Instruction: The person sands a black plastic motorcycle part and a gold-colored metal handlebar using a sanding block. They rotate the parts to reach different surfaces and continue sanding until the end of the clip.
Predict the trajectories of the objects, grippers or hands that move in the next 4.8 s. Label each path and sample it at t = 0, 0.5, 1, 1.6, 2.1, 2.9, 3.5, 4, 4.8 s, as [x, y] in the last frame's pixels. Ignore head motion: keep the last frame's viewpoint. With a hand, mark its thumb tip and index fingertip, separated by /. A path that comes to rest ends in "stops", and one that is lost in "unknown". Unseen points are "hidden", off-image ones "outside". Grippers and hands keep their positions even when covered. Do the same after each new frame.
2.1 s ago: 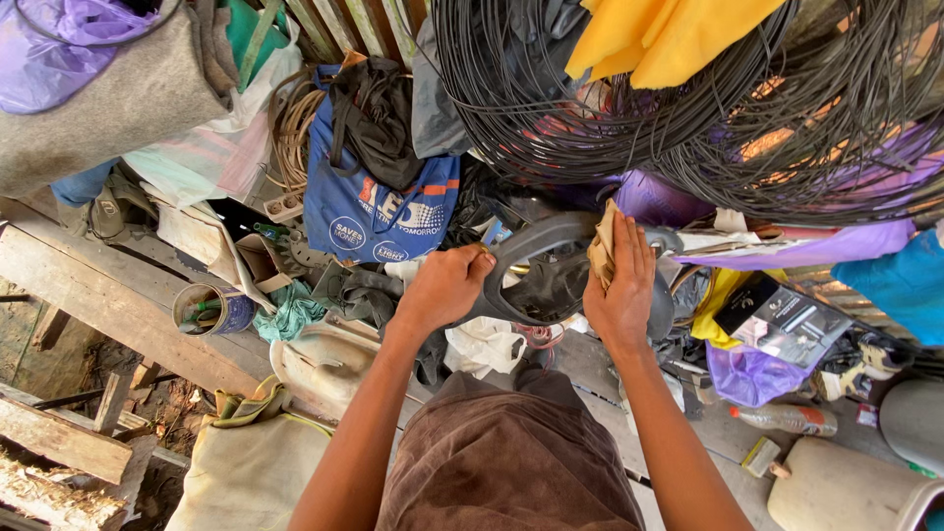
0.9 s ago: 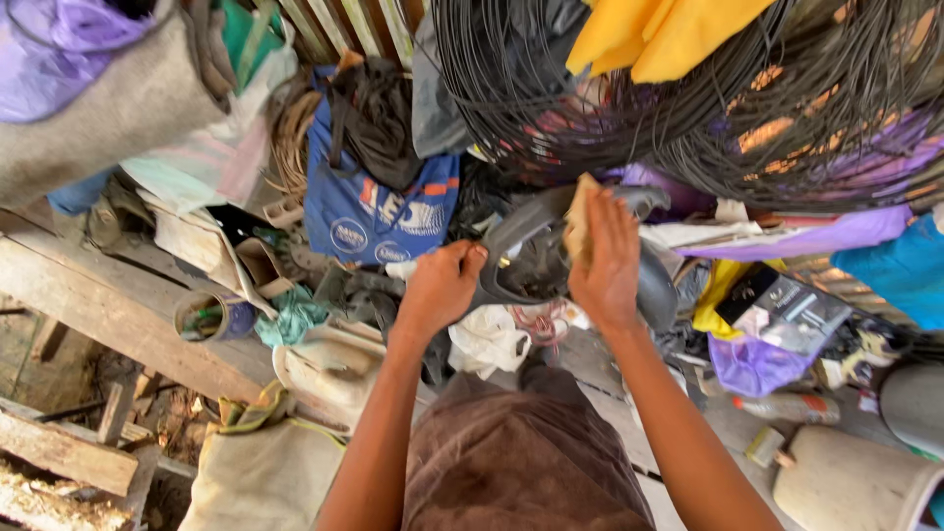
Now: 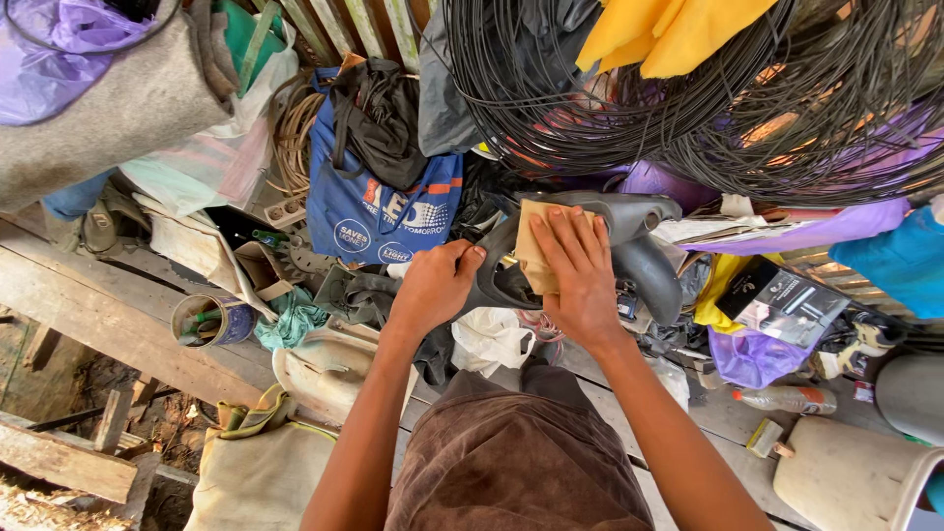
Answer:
dark gray plastic motorcycle cowl with a large opening: [575, 233] [569, 245] [569, 191] [553, 184] [523, 181] [474, 198] [459, 218] [517, 226] [598, 217]
folded tan sandpaper: [538, 245] [662, 220] [623, 253] [535, 312] [569, 293] [522, 347] [530, 292] [608, 266] [696, 262]
left hand: [480, 246]/[471, 262] [490, 251]/[490, 256] [496, 240]/[503, 262] [500, 244]/[519, 249] [486, 243]/[501, 249] [403, 251]/[431, 241] [391, 277]/[419, 269] [430, 279]/[453, 281] [488, 258]/[506, 270]
right hand: [562, 283]/[543, 226] [659, 255]/[688, 196] [599, 270]/[636, 231] [550, 333]/[533, 281] [587, 317]/[566, 262] [530, 361]/[511, 322] [537, 315]/[531, 273] [598, 287]/[622, 234] [669, 283]/[706, 233]

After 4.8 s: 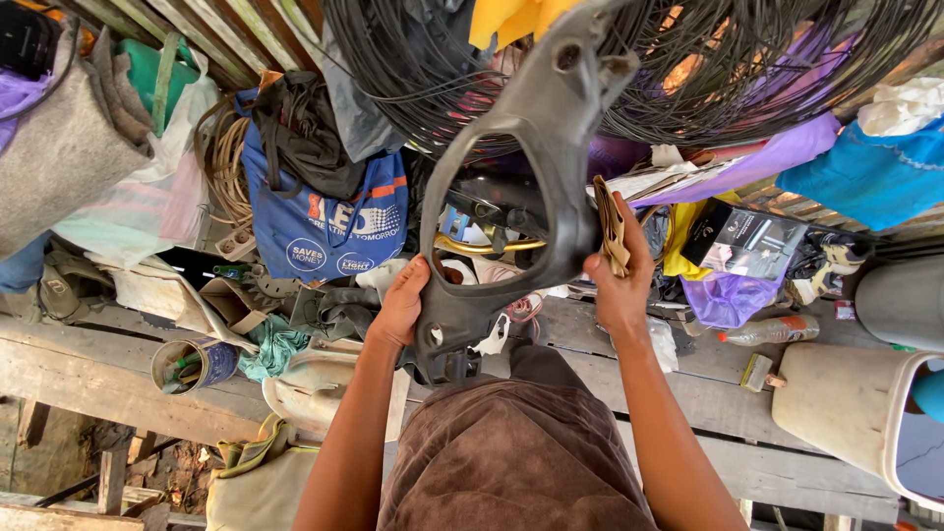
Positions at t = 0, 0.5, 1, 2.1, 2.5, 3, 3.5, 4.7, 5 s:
dark gray plastic motorcycle cowl with a large opening: [513, 199] [569, 192] [589, 175] [562, 243] [594, 250] [627, 276] [686, 270] [708, 252] [703, 266]
folded tan sandpaper: [609, 227] [656, 229] [644, 221] [598, 249] [645, 240] [653, 261] [715, 259] [717, 249] [752, 240]
left hand: [421, 262]/[442, 269] [518, 208]/[499, 202] [536, 197]/[507, 216] [558, 263]/[526, 256] [578, 278]/[552, 264] [621, 285]/[615, 230] [670, 286]/[658, 231] [688, 270]/[683, 213] [676, 277]/[672, 229]
right hand: [586, 254]/[616, 195] [629, 254]/[661, 203] [619, 247]/[654, 198] [602, 268]/[607, 227] [644, 264]/[644, 216] [664, 296]/[654, 248] [718, 282]/[746, 229] [717, 274]/[732, 215] [747, 256]/[774, 206]

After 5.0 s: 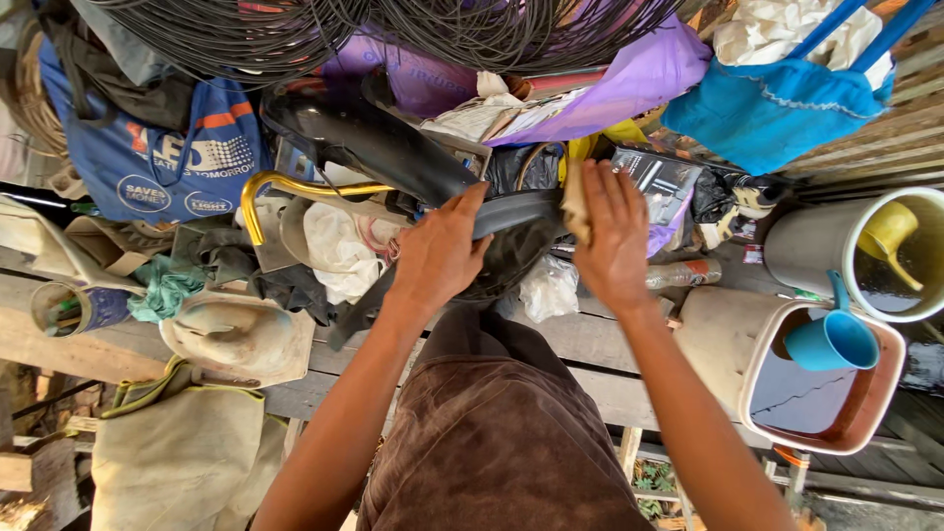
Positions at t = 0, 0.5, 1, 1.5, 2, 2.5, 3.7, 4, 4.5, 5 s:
dark gray plastic motorcycle cowl with a large opening: [513, 229] [542, 223] [621, 257] [661, 288] [626, 255] [595, 194] [597, 163] [595, 183] stops
folded tan sandpaper: [575, 199] [578, 278] [719, 261] [690, 289] [663, 253] [642, 225] [638, 219] [620, 249] [498, 255] [428, 217]
glossy black motorcycle fender: [372, 140] [372, 140] [372, 140] [372, 140] [372, 140] [372, 140] [372, 140] [372, 140] [372, 140] [337, 139]
left hand: [485, 240]/[481, 186] [516, 223]/[492, 173] [589, 250]/[586, 196] [633, 280]/[642, 233] [611, 246]/[636, 217] [560, 221]/[549, 174] [563, 214]/[542, 173] [543, 249]/[532, 234] [393, 224]/[366, 213] [338, 175]/[287, 169]
right hand: [574, 217]/[593, 161] [579, 302]/[584, 246] [725, 272]/[736, 231] [679, 284]/[699, 251] [650, 248]/[661, 247] [635, 199]/[642, 190] [643, 203]/[648, 207] [618, 243]/[623, 234] [468, 227]/[491, 214] [399, 204]/[431, 134]

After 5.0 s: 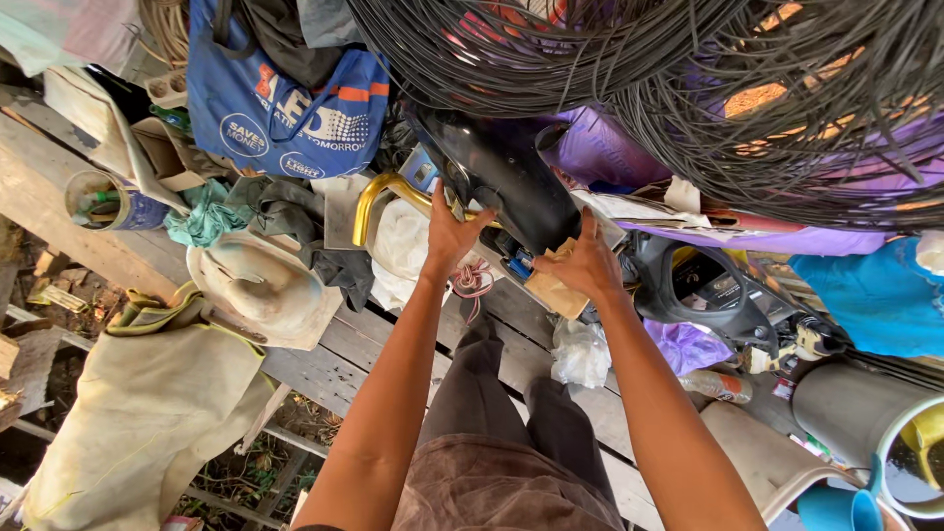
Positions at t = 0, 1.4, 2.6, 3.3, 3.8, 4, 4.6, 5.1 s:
folded tan sandpaper: [558, 286] [681, 386] [770, 495] [746, 475] [680, 406] [687, 397] [646, 379] [662, 370]
glossy black motorcycle fender: [501, 177] [569, 340] [665, 333] [615, 382] [613, 385] [622, 390] [606, 354] [599, 347]
left hand: [487, 210]/[435, 182] [527, 390]/[501, 344] [542, 312]/[482, 230] [559, 311]/[556, 337] [569, 333]/[557, 367] [565, 335]/[551, 371] [544, 292]/[538, 325] [531, 279]/[514, 312]
right hand: [537, 264]/[593, 208] [659, 346]/[638, 336] [817, 431]/[779, 450] [778, 476]/[774, 458] [663, 423]/[690, 406] [661, 422]/[689, 393] [622, 418]/[657, 379] [623, 396]/[665, 359]

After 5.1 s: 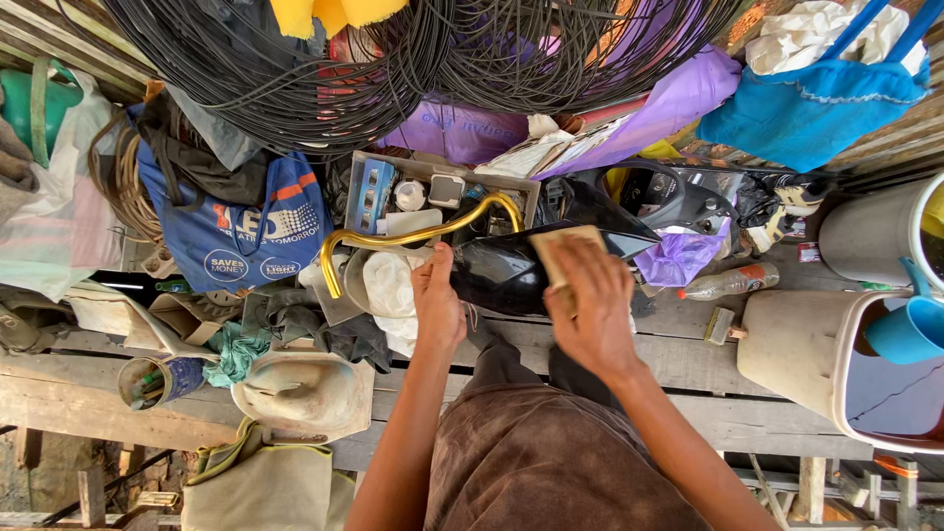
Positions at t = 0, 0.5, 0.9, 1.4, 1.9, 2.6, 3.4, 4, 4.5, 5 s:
folded tan sandpaper: [563, 254] [542, 253] [651, 251] [666, 324] [629, 347] [621, 361] [554, 301] [580, 268] [610, 272] [570, 275]
glossy black motorcycle fender: [524, 268] [509, 272] [538, 278] [560, 310] [571, 270] [557, 254] [553, 244] [554, 242] [571, 238] [551, 240]
left hand: [443, 246]/[446, 278] [443, 250]/[448, 283] [446, 251]/[449, 280] [503, 266]/[466, 291] [440, 247]/[450, 231] [427, 267]/[417, 239] [451, 285]/[437, 244] [443, 291]/[430, 245] [446, 290]/[434, 246] [427, 297]/[414, 249]
right hand: [550, 291]/[558, 244] [530, 284]/[534, 240] [656, 254]/[663, 225] [630, 286]/[612, 266] [618, 304]/[621, 304] [614, 320]/[613, 299] [562, 326]/[557, 298] [592, 286]/[577, 263] [603, 294]/[594, 262] [582, 305]/[566, 273]

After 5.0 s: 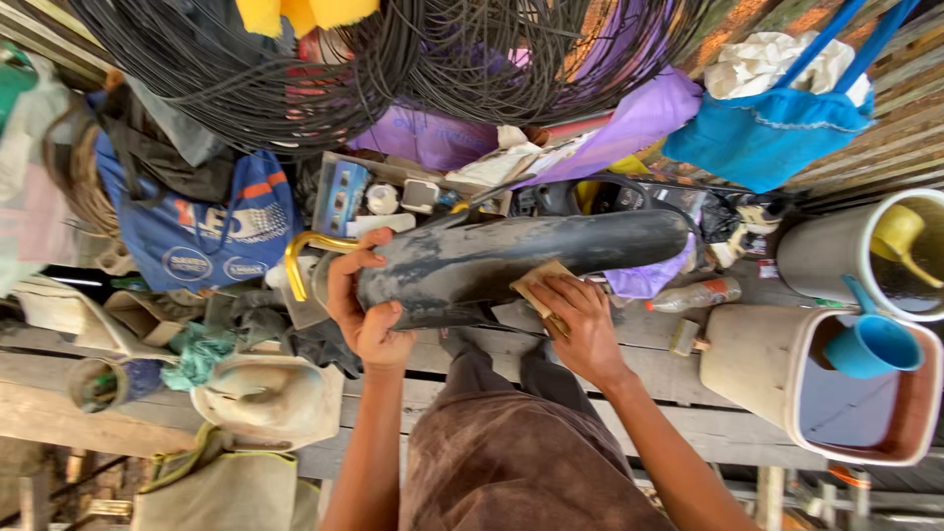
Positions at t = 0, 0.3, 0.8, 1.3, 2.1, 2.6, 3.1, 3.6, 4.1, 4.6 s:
folded tan sandpaper: [541, 288] [547, 284] [575, 272] [568, 267] [552, 240] [535, 237] [551, 232] [522, 240] [523, 248] [552, 236]
glossy black motorcycle fender: [516, 255] [522, 255] [519, 250] [511, 247] [521, 262] [512, 269] [513, 270] [492, 279] [471, 280] [522, 265]
left hand: [391, 308]/[380, 260] [397, 306]/[385, 261] [390, 300]/[381, 251] [377, 294]/[369, 246] [393, 315]/[386, 267] [414, 322]/[405, 277] [409, 320]/[401, 274] [415, 327]/[409, 280] [415, 330]/[413, 282] [438, 322]/[440, 270]
right hand: [552, 318]/[537, 286] [554, 313]/[543, 283] [569, 293]/[561, 263] [570, 297]/[565, 263] [551, 265]/[553, 229] [533, 267]/[532, 227] [547, 258]/[542, 220] [531, 266]/[518, 229] [523, 257]/[513, 225] [551, 249]/[551, 217]

